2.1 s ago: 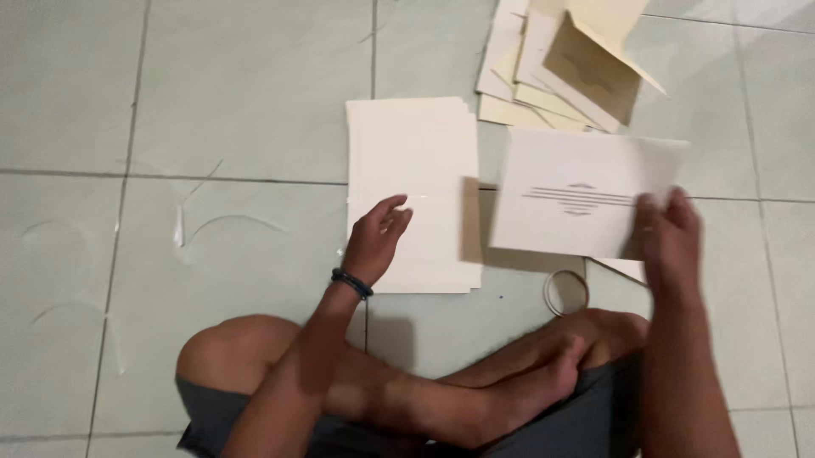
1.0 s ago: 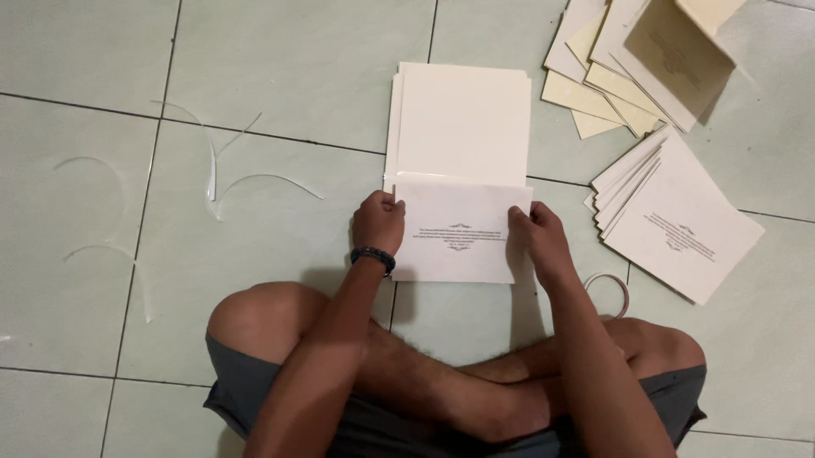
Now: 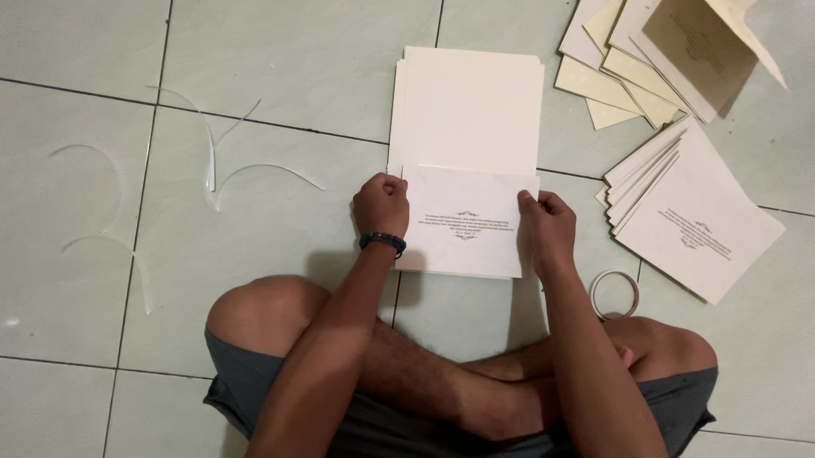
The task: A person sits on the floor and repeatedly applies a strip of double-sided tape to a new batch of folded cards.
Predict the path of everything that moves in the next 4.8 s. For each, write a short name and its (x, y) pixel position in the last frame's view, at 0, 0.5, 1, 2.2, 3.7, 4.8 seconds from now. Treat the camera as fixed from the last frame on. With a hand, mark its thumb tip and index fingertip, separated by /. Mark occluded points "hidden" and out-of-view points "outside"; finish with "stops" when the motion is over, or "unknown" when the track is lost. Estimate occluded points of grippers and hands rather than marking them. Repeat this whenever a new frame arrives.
right hand: (518, 202)/(516, 207) (517, 199)/(517, 206) (519, 198)/(517, 206) (523, 196)/(521, 201) (523, 198)/(522, 206) (524, 200)/(540, 205)

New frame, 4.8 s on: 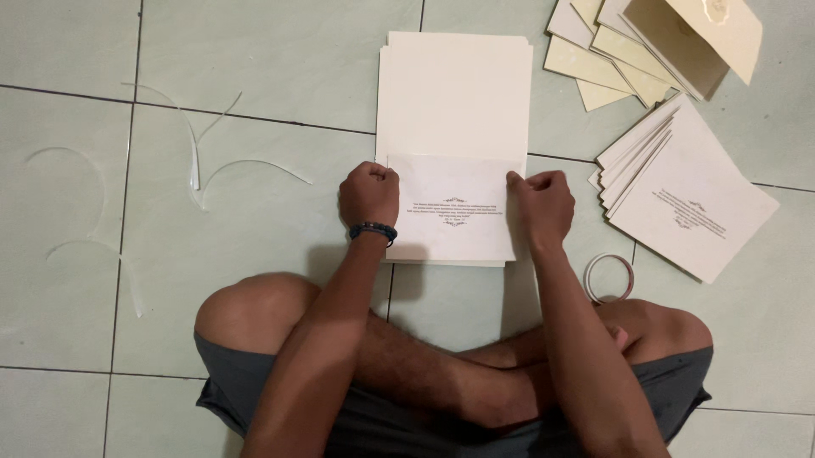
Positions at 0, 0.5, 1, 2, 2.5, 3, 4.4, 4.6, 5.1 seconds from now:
cream card cover with gold emblem: (456, 151) (456, 151) (456, 151) (452, 153) (451, 148) (453, 197) (447, 208) stops
left hand: (387, 182)/(389, 186) (437, 202)/(448, 163) (436, 201)/(431, 169) (433, 211)/(426, 177) (436, 214)/(428, 174) (369, 181)/(372, 169) (436, 211)/(433, 167) (435, 207)/(434, 168) (431, 205)/(427, 163)
right hand: (515, 186)/(531, 191) (481, 190)/(484, 165) (488, 207)/(483, 171) (485, 108)/(487, 68) (489, 92)/(490, 71) (486, 251)/(454, 205) (447, 215)/(445, 178) (422, 201)/(430, 162) (465, 204)/(490, 169)

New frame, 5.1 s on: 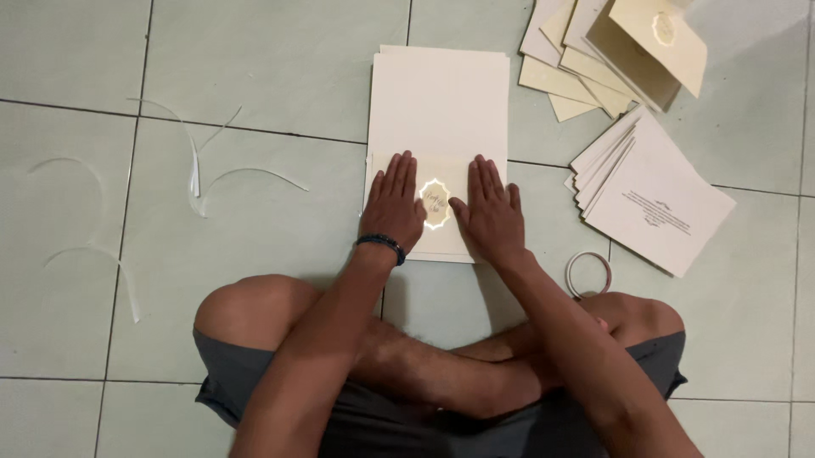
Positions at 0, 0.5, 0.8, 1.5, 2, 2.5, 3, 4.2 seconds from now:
cream card cover with gold emblem: (437, 206) (436, 205) (438, 203) (440, 153) (456, 163) (454, 95) (426, 186) (431, 172)
left hand: (419, 208)/(415, 169) (420, 188)/(411, 152) (403, 189)/(392, 157) (387, 163)/(363, 95) (422, 182)/(414, 158) (369, 169)/(339, 136) (423, 253)/(418, 209) (417, 210)/(417, 205)
right hand: (451, 205)/(473, 173) (452, 206)/(467, 175) (456, 203)/(462, 171) (510, 163)/(517, 152) (465, 196)/(472, 165) (498, 170)/(495, 135) (428, 244)/(417, 206) (484, 220)/(480, 214)

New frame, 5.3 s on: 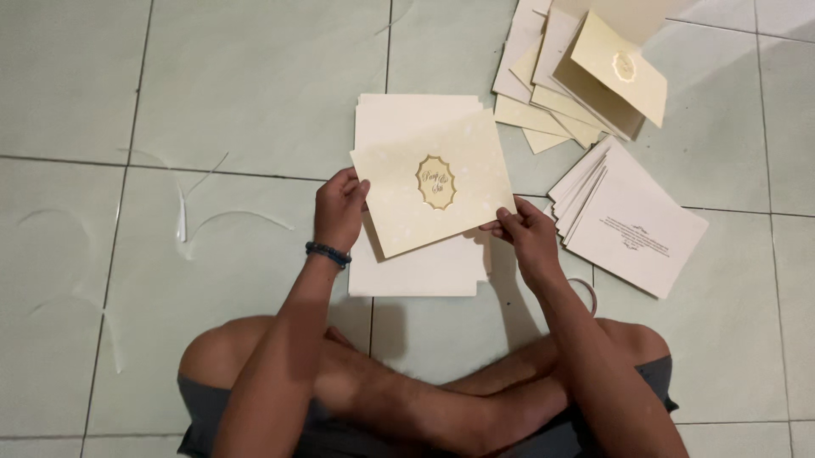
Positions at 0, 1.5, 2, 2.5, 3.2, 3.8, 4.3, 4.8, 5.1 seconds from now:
cream card cover with gold emblem: (434, 182) (575, 56) stops
cream card cover with gold emblem: (418, 263) (418, 263) (419, 196) stops
left hand: (365, 191)/(368, 180) (351, 218)/(342, 203) (381, 240)/(352, 221) (392, 245)/(370, 209) (397, 246)/(372, 213) (396, 246)/(372, 213) (396, 246)/(373, 212) (431, 270)/(417, 229) (434, 271)/(419, 228)

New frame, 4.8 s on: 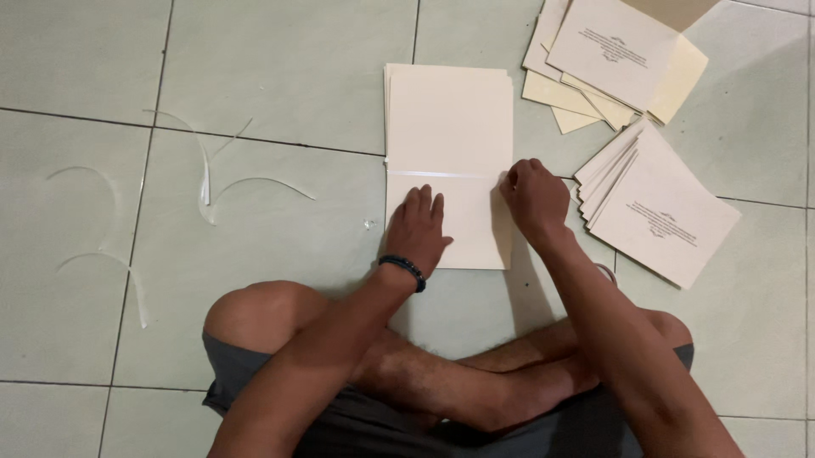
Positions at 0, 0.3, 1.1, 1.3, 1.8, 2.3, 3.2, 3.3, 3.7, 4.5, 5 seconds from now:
cream card cover with gold emblem: (448, 170) (449, 171) (450, 171) (447, 170) (449, 169) (448, 173) (449, 191) (450, 198) (454, 216) stops
thin tape backing strip: (446, 174) (439, 169) (247, 187) stops
left hand: (451, 246)/(439, 204) (455, 247)/(441, 203) (454, 281)/(456, 232) (448, 277)/(459, 223) (453, 279)/(457, 224) (453, 278)/(457, 225) (459, 265)/(458, 226) (462, 262)/(460, 227) (461, 256)/(449, 233) (413, 281)/(405, 267) (451, 274)/(437, 263)
right hand: (512, 191)/(515, 190) (444, 171)/(452, 162) (450, 191)/(439, 166) (496, 139)/(491, 118) (473, 135)/(488, 84) (487, 104)/(505, 92) (455, 181)/(452, 167) (442, 196)/(434, 167) (431, 229)/(433, 199) (477, 212)/(478, 187) (399, 209)/(394, 185)

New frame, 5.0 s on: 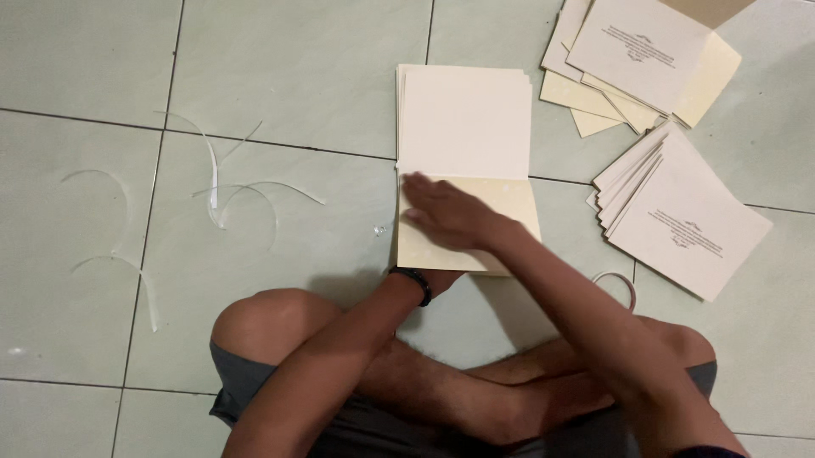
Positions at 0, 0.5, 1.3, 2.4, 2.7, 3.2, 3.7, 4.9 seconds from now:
cream card cover with gold emblem: (467, 224) (471, 224) (465, 178) stops
white printed insert sheet: (688, 226) (688, 226) (688, 226) (712, 244) (623, 254) (493, 269) (470, 245) (464, 225)
left hand: (461, 283)/(446, 271) (469, 275)/(455, 268) (468, 257)/(462, 221) (455, 246)/(458, 219) (476, 275)/(456, 216) (421, 231)/(426, 203) (415, 205)/(407, 199) (401, 194)/(400, 191)
right hand: (407, 220)/(402, 193) (515, 207)/(499, 193) (498, 224)/(497, 178) (765, 256)/(788, 266) (690, 258)/(693, 254) (583, 234)/(579, 220) (527, 212)/(527, 214) (523, 203)/(527, 202)

